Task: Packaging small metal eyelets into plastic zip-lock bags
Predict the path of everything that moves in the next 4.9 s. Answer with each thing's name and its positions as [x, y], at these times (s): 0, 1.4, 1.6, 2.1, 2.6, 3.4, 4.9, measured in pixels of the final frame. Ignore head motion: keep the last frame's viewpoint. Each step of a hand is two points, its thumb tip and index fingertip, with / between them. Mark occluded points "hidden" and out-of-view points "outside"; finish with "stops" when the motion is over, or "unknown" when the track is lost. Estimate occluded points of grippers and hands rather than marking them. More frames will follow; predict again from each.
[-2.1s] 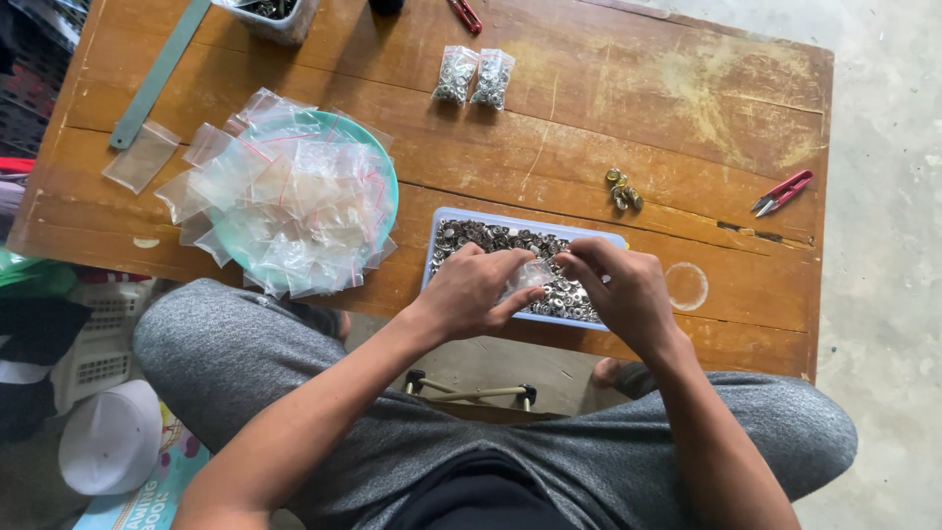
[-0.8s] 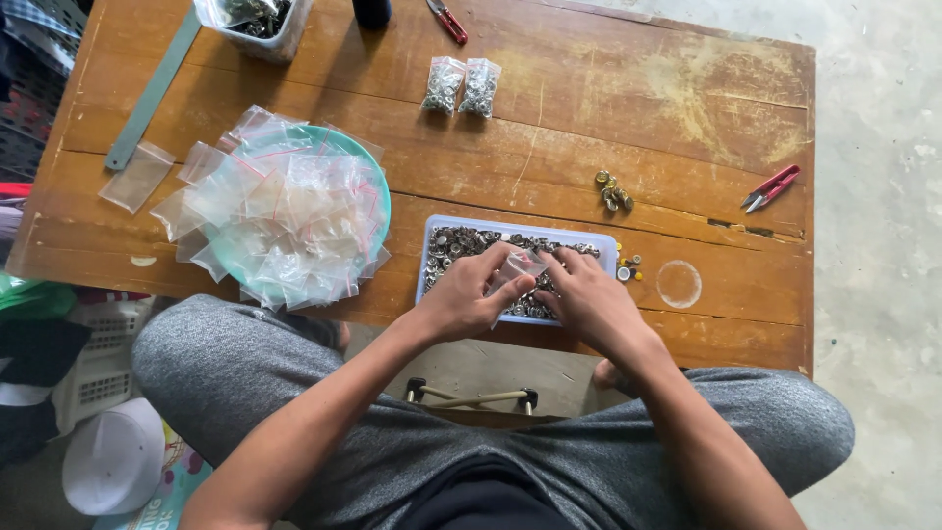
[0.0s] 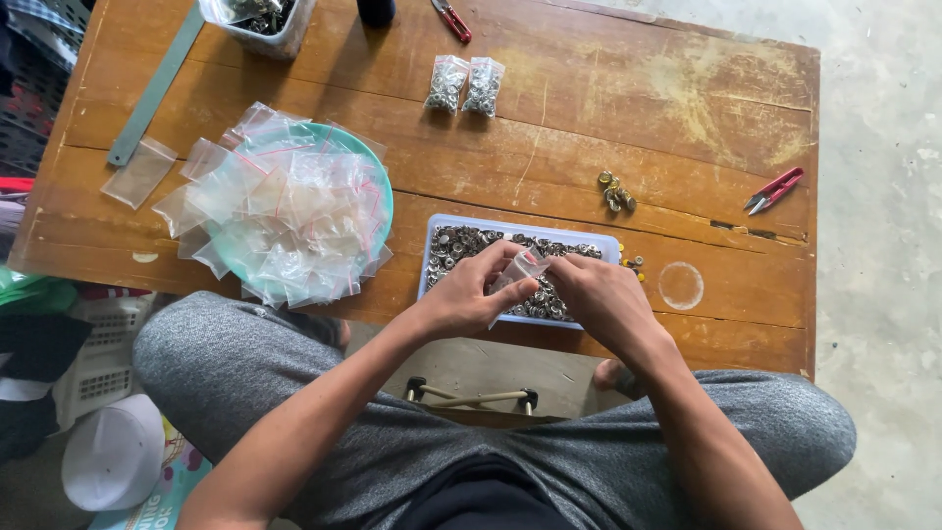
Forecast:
left hand: [535, 284]/[536, 263] [535, 287]/[529, 262] [533, 302]/[529, 265] stops

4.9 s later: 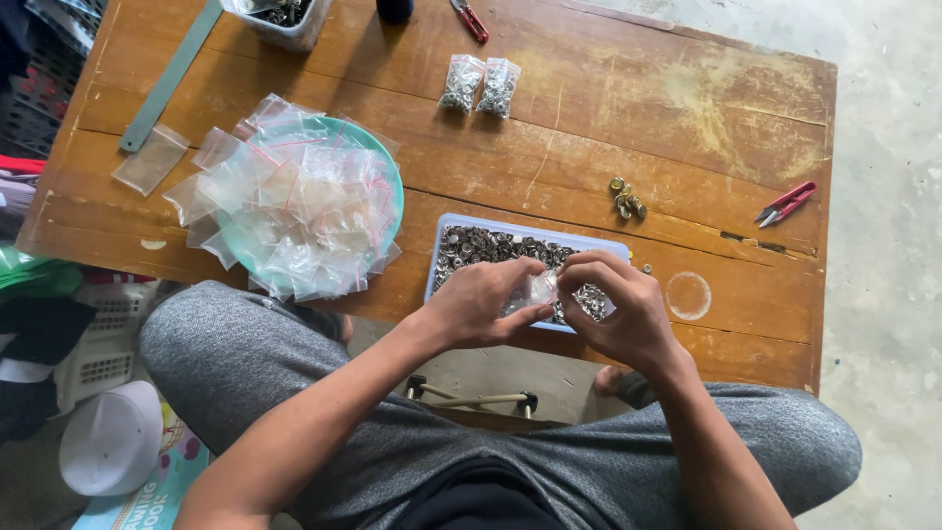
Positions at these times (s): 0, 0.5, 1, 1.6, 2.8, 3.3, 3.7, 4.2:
left hand: [546, 311]/[545, 273] [542, 312]/[543, 275] [541, 314]/[547, 276] [544, 311]/[544, 273] [548, 294]/[545, 263] [540, 293]/[536, 265] [540, 295]/[536, 267] [546, 301]/[536, 271]
right hand: [558, 291]/[559, 286] [573, 288]/[560, 291] [566, 290]/[556, 289] [561, 288]/[553, 284] [576, 276]/[561, 264] [589, 275]/[564, 255] [575, 273]/[559, 258] [566, 269]/[559, 255]

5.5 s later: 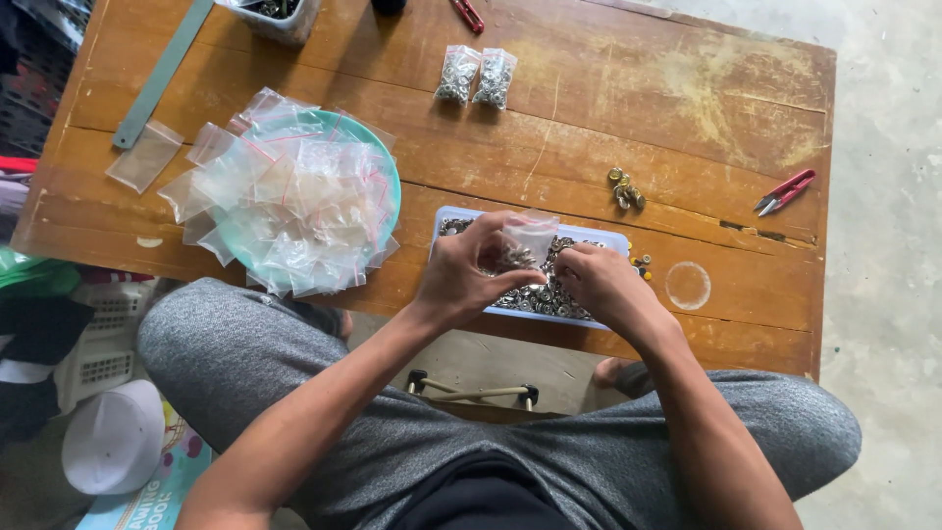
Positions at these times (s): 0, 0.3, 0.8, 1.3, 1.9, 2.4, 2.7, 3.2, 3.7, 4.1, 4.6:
small clear zip-lock bag: [525, 246] [534, 245] [541, 256] [520, 261] [522, 259] [523, 258] [533, 261] [534, 260] [522, 254] [498, 241] [499, 241]
left hand: [536, 278]/[522, 223] [537, 276]/[530, 219] [539, 288]/[535, 253] [541, 283]/[535, 243] [541, 279]/[527, 242] [549, 286]/[535, 233] [535, 289]/[542, 257] [539, 294]/[543, 269] [546, 285]/[538, 238] [525, 257]/[525, 223] [529, 257]/[524, 208]
right hand: [562, 279]/[559, 272] [568, 274]/[566, 268] [567, 264]/[564, 258] [586, 227]/[575, 233] [553, 251]/[543, 237] [546, 271]/[539, 250] [562, 261]/[553, 250] [562, 269]/[564, 264] [569, 253]/[563, 231] [549, 279]/[546, 268] [559, 265]/[553, 257]

